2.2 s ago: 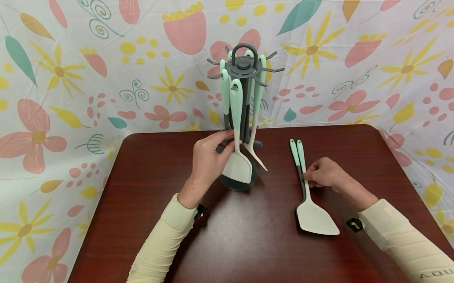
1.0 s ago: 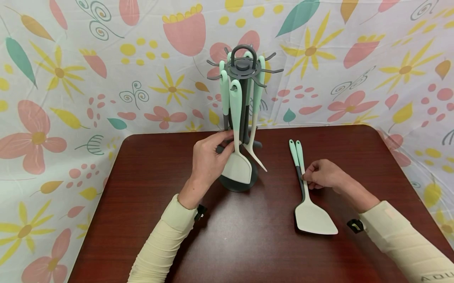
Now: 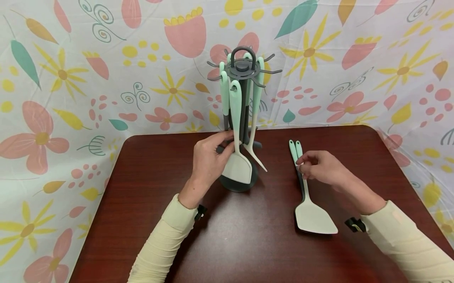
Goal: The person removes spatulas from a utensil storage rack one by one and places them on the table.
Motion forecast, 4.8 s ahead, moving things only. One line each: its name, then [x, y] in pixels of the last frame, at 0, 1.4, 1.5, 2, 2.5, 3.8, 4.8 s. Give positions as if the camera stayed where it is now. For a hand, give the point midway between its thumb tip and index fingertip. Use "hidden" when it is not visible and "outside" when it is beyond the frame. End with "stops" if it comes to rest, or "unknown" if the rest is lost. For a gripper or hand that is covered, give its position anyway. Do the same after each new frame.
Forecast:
right hand: [305, 167] [288, 145] [287, 143] [280, 137] [271, 133] [260, 134] [260, 135]

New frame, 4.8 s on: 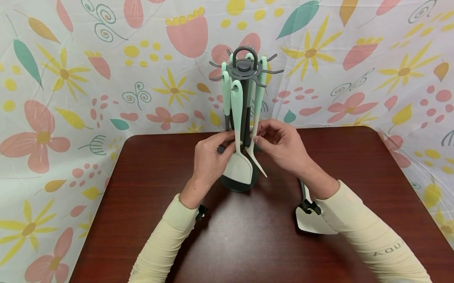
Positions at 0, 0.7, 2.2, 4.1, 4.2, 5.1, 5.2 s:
white spatula with mint handle: [255, 130] [257, 128] [276, 131] [318, 139] [320, 140] [322, 148] [322, 149]
right hand: [261, 136] [263, 134] [280, 138] [322, 146] [324, 146] [328, 152] [328, 153]

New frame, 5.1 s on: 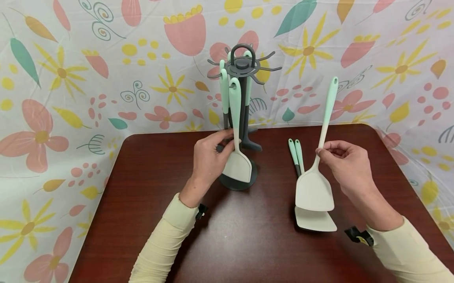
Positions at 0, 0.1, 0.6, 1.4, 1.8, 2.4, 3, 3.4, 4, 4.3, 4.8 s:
white spatula with mint handle: [321, 146] [321, 146] [318, 156] [315, 168] [313, 172] [312, 179] [309, 183] stops
right hand: [326, 150] [326, 150] [324, 157] [321, 166] [320, 170] [318, 176] [315, 181] stops

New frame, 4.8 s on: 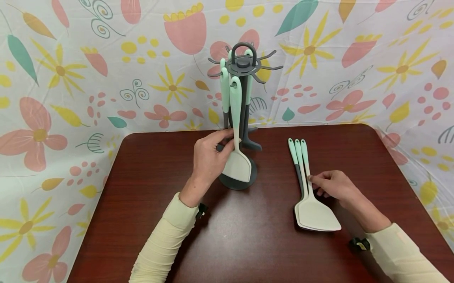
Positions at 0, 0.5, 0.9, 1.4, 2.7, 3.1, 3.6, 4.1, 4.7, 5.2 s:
right hand: [316, 182] [317, 175] [308, 169] [297, 160] [276, 132] [268, 124] [260, 118] [256, 117] stops

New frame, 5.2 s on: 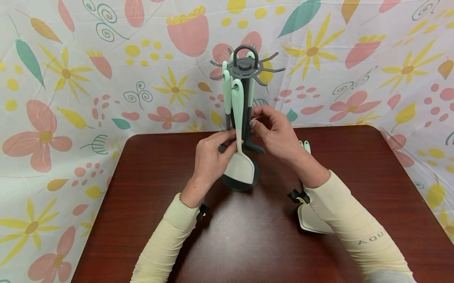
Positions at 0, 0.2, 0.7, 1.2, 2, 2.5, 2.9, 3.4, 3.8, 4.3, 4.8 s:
dark gray spatula with mint handle: [250, 113] [250, 113] [250, 112] [252, 110] [255, 108] [260, 108] [267, 109] [280, 111] [290, 112] [301, 118] [315, 124]
right hand: [258, 119] [258, 119] [259, 117] [260, 115] [263, 113] [268, 114] [274, 116] [286, 117] [296, 119] [307, 125] [321, 128]

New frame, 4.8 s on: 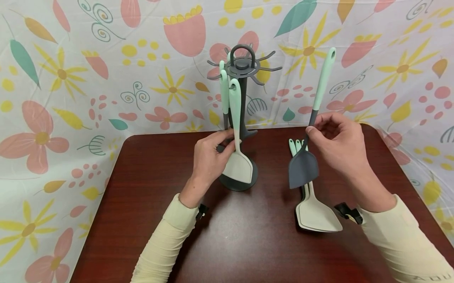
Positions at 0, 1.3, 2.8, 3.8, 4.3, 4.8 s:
dark gray spatula with mint handle: [312, 123] [327, 140] [324, 160] [318, 173] [316, 177] [315, 179]
right hand: [318, 127] [334, 140] [329, 156] [322, 166] [321, 168] [319, 171]

